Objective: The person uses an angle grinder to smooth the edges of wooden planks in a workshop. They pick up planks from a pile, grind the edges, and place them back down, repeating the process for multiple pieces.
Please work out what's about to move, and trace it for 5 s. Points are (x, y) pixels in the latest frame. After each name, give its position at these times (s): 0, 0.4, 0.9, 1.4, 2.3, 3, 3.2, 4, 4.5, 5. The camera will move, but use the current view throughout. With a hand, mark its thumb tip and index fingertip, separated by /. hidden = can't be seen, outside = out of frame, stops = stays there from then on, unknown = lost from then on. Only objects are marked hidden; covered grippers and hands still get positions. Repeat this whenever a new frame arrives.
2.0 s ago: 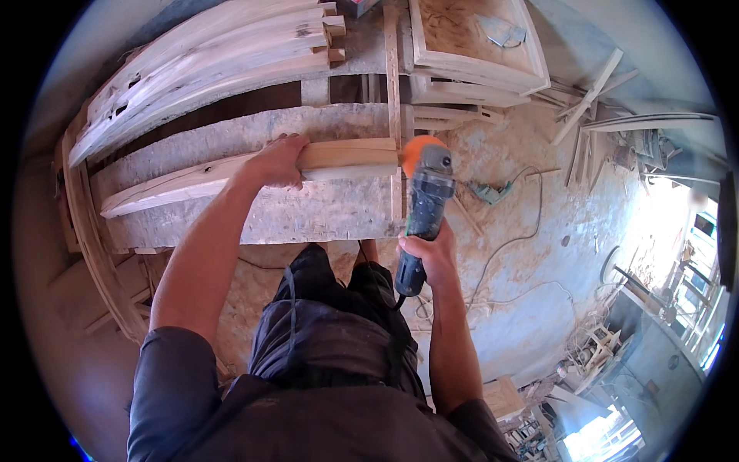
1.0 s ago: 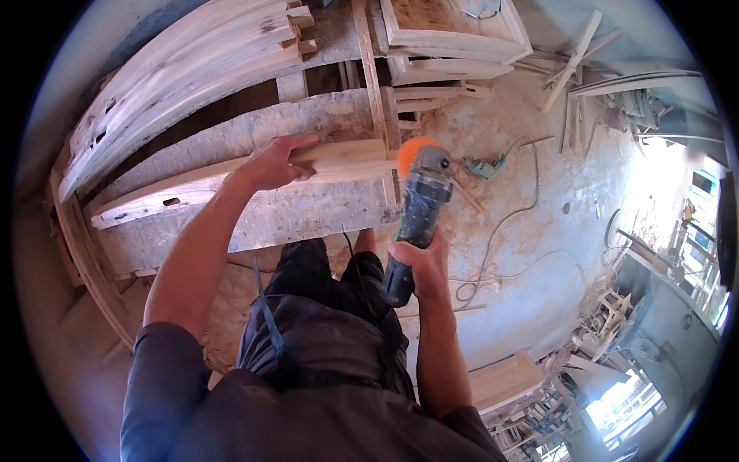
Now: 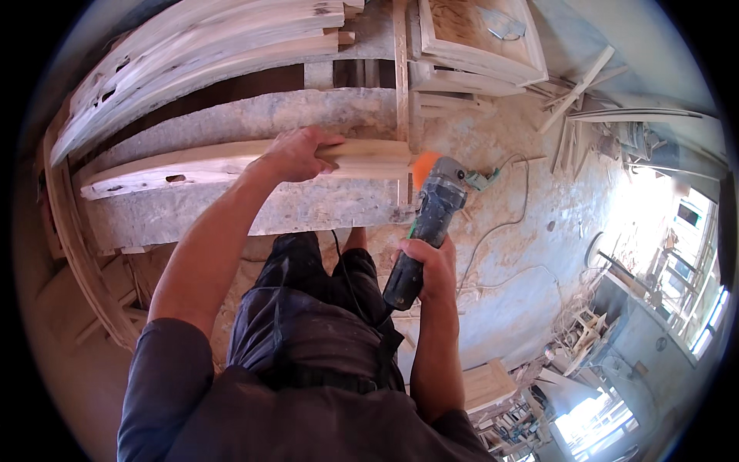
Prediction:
angle grinder with orange disc: (432, 219) (421, 228) (440, 209) (434, 192) (451, 185) (456, 198) (448, 195) (483, 256) (474, 266) (461, 225)
curved wooden plank with dark cracks: (245, 162) (245, 161) (244, 149) (242, 145) (241, 143) (245, 158) (248, 156) (110, 201) (290, 146) (272, 163)
left hand: (326, 170)/(336, 140) (328, 169)/(337, 140) (308, 161)/(325, 129) (309, 159)/(325, 124) (307, 158)/(324, 126) (179, 160)/(169, 167) (156, 140)/(159, 149) unknown
right hand: (408, 240)/(416, 230) (394, 254)/(403, 244) (411, 241)/(423, 224) (411, 224)/(420, 202) (430, 217)/(436, 197) (444, 221)/(439, 217) (441, 212)/(436, 208) (474, 268)/(465, 264) (451, 295)/(454, 272) (441, 252)/(445, 236)

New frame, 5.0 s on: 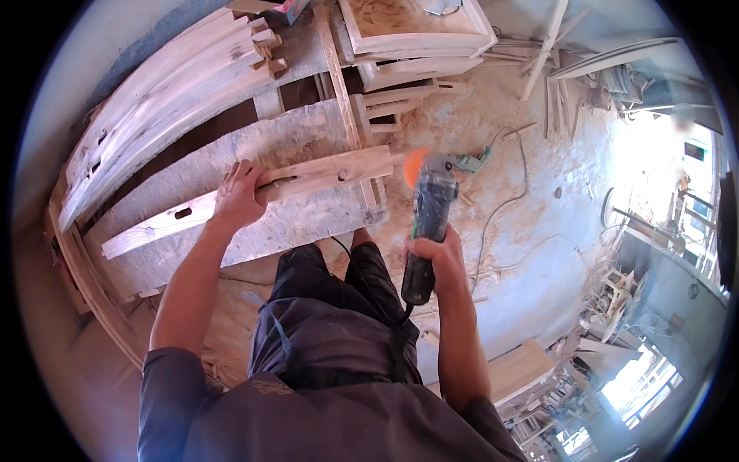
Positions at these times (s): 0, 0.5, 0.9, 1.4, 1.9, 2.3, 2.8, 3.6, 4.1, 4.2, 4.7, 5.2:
angle grinder with orange disc: (431, 215) (427, 212) (424, 212) (426, 226) (433, 211) (434, 199) (429, 191) (449, 205) (435, 232) (430, 224) (422, 215) (420, 206)
curved wooden plank with dark cracks: (252, 193) (250, 200) (248, 201) (248, 200) (248, 186) (245, 185) (245, 185) (243, 178) (246, 180) (247, 180) (242, 185) (242, 185)
left hand: (259, 196)/(263, 172) (262, 202)/(262, 181) (263, 202)/(263, 180) (259, 204)/(263, 181) (255, 200)/(260, 168) (254, 206)/(261, 166) (254, 206)/(261, 168) (253, 193)/(254, 150) (254, 197)/(262, 163) stops
right hand: (413, 246)/(418, 229) (408, 238)/(415, 228) (407, 239)/(410, 229) (410, 254)/(415, 241) (416, 241)/(422, 222) (416, 229)/(421, 205) (421, 224)/(423, 197) (435, 231)/(434, 217) (417, 261)/(419, 243) (411, 252)/(417, 235) (403, 236)/(410, 226) (405, 225)/(410, 216)

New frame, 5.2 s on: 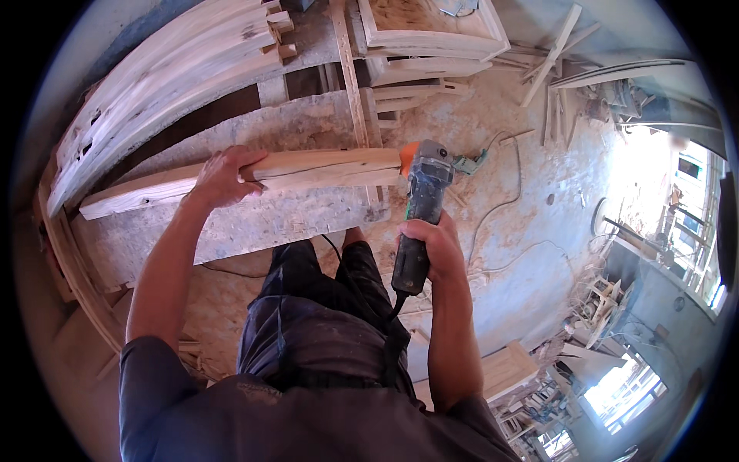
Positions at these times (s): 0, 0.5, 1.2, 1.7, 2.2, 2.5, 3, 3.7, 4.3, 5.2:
angle grinder with orange disc: (424, 206) (436, 210) (422, 197) (436, 184) (451, 278) (423, 301) (416, 315) (408, 326) (420, 292) (300, 336)
curved wooden plank with dark cracks: (238, 174) (239, 169) (237, 162) (234, 162) (224, 166) (224, 170) (132, 111) (149, 106) (142, 86) (142, 86)
left hand: (256, 193)/(262, 155) (246, 184)/(255, 152) (239, 185)/(253, 145) (241, 183)/(253, 144) (200, 187)/(205, 148) (196, 198)/(200, 161) (80, 164)/(77, 123) (112, 143)/(111, 97) (165, 277)/(145, 251) (97, 285)/(83, 283)
right hand: (408, 224)/(413, 215) (413, 241)/(420, 222) (403, 230)/(411, 207) (416, 207)/(422, 194) (445, 288)/(439, 282) (417, 308)/(409, 300) (410, 318)/(404, 305) (414, 329)/(400, 322) (416, 267)/(395, 265) (290, 297)/(274, 292)

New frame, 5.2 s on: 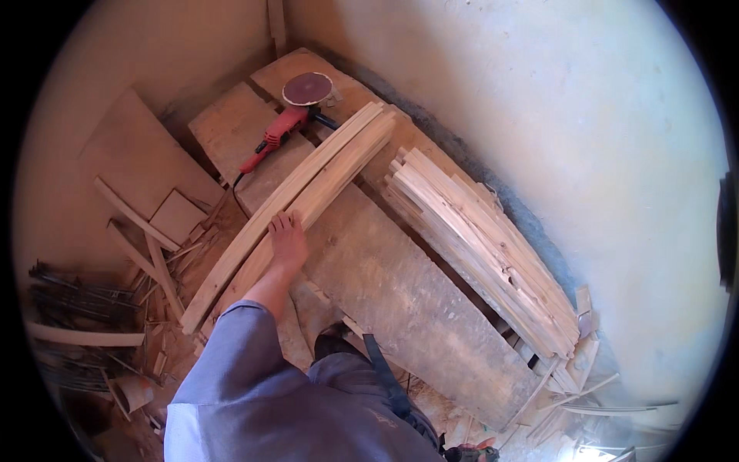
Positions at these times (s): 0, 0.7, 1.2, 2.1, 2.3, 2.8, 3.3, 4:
angle grinder with orange disc: (471, 454) (464, 448) outside outside outside (520, 439) stops
curved wooden plank with slot: (304, 214) (321, 243) (380, 331) (479, 365) (481, 366) (488, 383) (496, 388) (496, 388)
left hand: (301, 239)/(293, 210) (294, 310)/(290, 276) (320, 378)/(330, 341) (458, 360)/(483, 351) (465, 372)/(485, 358) (487, 386)/(496, 378) (492, 392)/(502, 386) (493, 391)/(503, 386)
right hand: (493, 436)/(477, 429) (462, 448)/(457, 442) outside/(445, 459) outside outside (514, 443)/(514, 439) stops

